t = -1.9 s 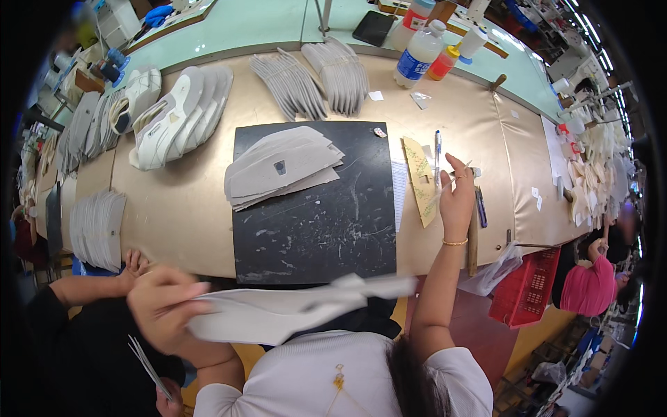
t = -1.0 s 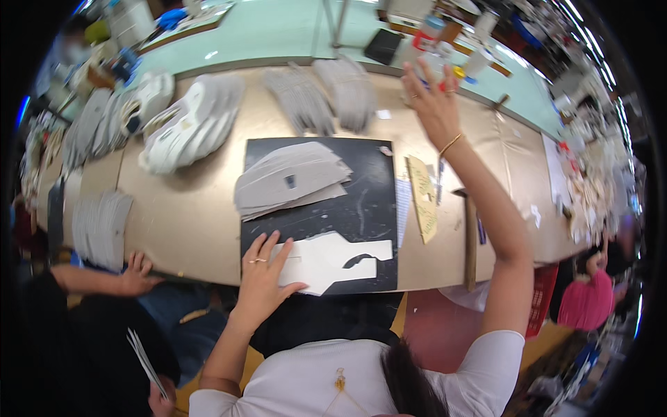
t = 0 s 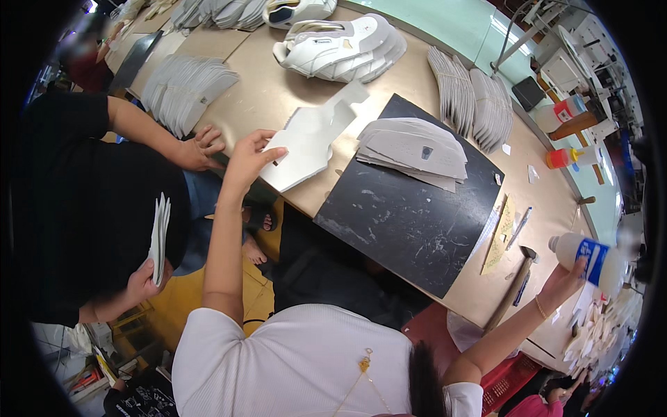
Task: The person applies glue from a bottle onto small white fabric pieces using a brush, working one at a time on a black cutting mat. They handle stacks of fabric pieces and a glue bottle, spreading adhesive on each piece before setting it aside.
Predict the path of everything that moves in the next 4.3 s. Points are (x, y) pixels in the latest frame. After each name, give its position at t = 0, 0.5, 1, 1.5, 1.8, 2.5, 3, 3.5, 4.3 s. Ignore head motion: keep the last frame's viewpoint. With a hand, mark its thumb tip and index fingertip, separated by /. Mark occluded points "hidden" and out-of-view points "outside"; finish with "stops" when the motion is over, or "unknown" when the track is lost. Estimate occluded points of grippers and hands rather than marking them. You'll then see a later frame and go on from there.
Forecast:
clear plastic glue bottle with blue label: (589, 260) (575, 279) (565, 277) (561, 273) (555, 272) (552, 294) (512, 259) (508, 250) (505, 247)
stack of white slotted fabric pieces: (313, 139) (307, 145) (322, 146) (326, 151) stops
single white slotted fabric piece: hidden hidden hidden (304, 137) (269, 70) (411, 209) (408, 228) stops
left hand: (284, 152)/(281, 140) (276, 159)/(268, 141) (289, 146)/(286, 142) (302, 131)/(289, 121) (262, 81)/(252, 79) (405, 240)/(419, 226) (386, 257)/(399, 233) (370, 231)/(382, 214) (373, 234)/(381, 218)
right hand: (583, 258)/(591, 245) (568, 294)/(577, 255) (560, 294)/(569, 256) (555, 289)/(563, 251) (551, 288)/(557, 250) (548, 317)/(557, 272) (530, 278)/(508, 235) (533, 265)/(505, 223) (527, 260)/(503, 220)

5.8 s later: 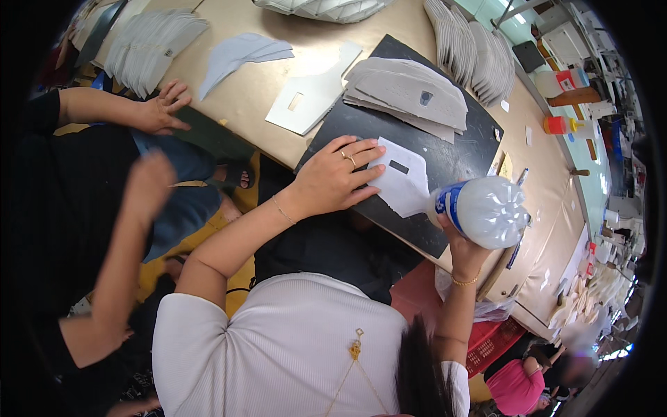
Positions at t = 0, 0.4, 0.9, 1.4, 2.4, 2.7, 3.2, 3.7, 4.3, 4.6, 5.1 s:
clear plastic glue bottle with blue label: (478, 210) (472, 210) (476, 211) (479, 188) (419, 135) (414, 115) (403, 118) (424, 142) (479, 178) (477, 171) (482, 177)
single white slotted fabric piece: (402, 179) (403, 179) (404, 180) (406, 180) (374, 179) (375, 172) (367, 165) (377, 176) (405, 184) (408, 183) (406, 195)
left hand: (374, 189)/(380, 170) (373, 188)/(381, 168) (372, 188)/(381, 169) (377, 189)/(383, 169) (356, 182)/(360, 159) (362, 180)/(361, 157) (354, 166)/(360, 148) (357, 167)/(371, 153) (375, 187)/(380, 169) stops
right hand: (422, 216)/(453, 184) (430, 214)/(454, 190) (426, 209)/(459, 184) (424, 195)/(456, 174) (377, 173)/(442, 138) (371, 161)/(431, 126) (366, 162)/(423, 129) (398, 165)/(446, 147) (424, 176)/(457, 161) (418, 173)/(453, 151) (423, 175)/(459, 147)

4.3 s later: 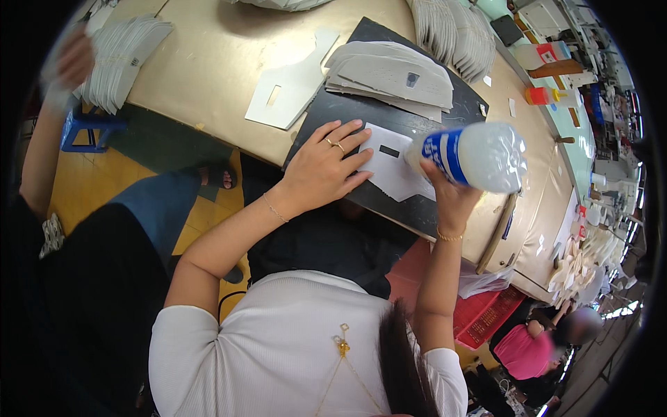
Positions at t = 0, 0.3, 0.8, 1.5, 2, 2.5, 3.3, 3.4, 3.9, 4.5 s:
clear plastic glue bottle with blue label: (471, 155) (468, 148) (474, 154) (459, 137) (464, 140) (469, 141) (449, 133) (467, 131) (484, 149) (492, 201)
right hand: (415, 157)/(447, 139) (409, 155)/(443, 130) (415, 156)/(448, 126) (400, 150)/(432, 118) (405, 149)/(437, 121) (409, 152)/(434, 124) (386, 151)/(414, 121) (400, 147)/(426, 122) (433, 152)/(464, 131) (440, 200)/(472, 172)

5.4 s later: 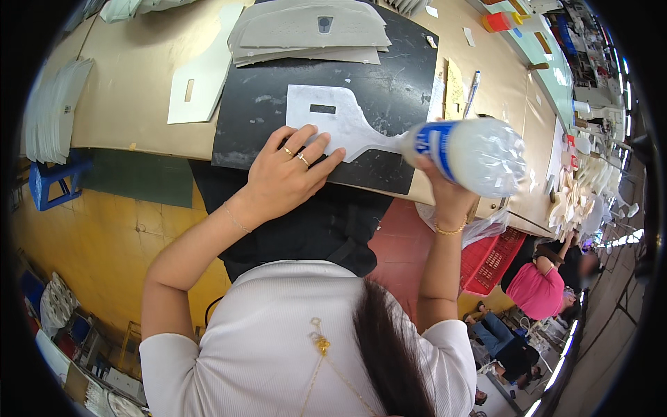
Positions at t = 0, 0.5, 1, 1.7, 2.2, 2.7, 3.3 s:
clear plastic glue bottle with blue label: (467, 153) (487, 158) (476, 153) (411, 105) (376, 96) (381, 79) (370, 92)
single white slotted fabric piece: (337, 123) (338, 123) (336, 123) (315, 127) (311, 132) (319, 135) (309, 139)
left hand: (319, 171)/(343, 152) (318, 171)/(340, 152) (317, 172)/(343, 153) (285, 151)/(288, 136) (293, 155)/(292, 142) (294, 155)/(297, 139) (288, 107)/(280, 91)
right hand: (407, 153)/(442, 132) (434, 152)/(470, 137) (414, 148)/(454, 123) (325, 135)/(360, 91) (303, 127)/(328, 87) (312, 115)/(349, 67) (300, 130)/(326, 74)

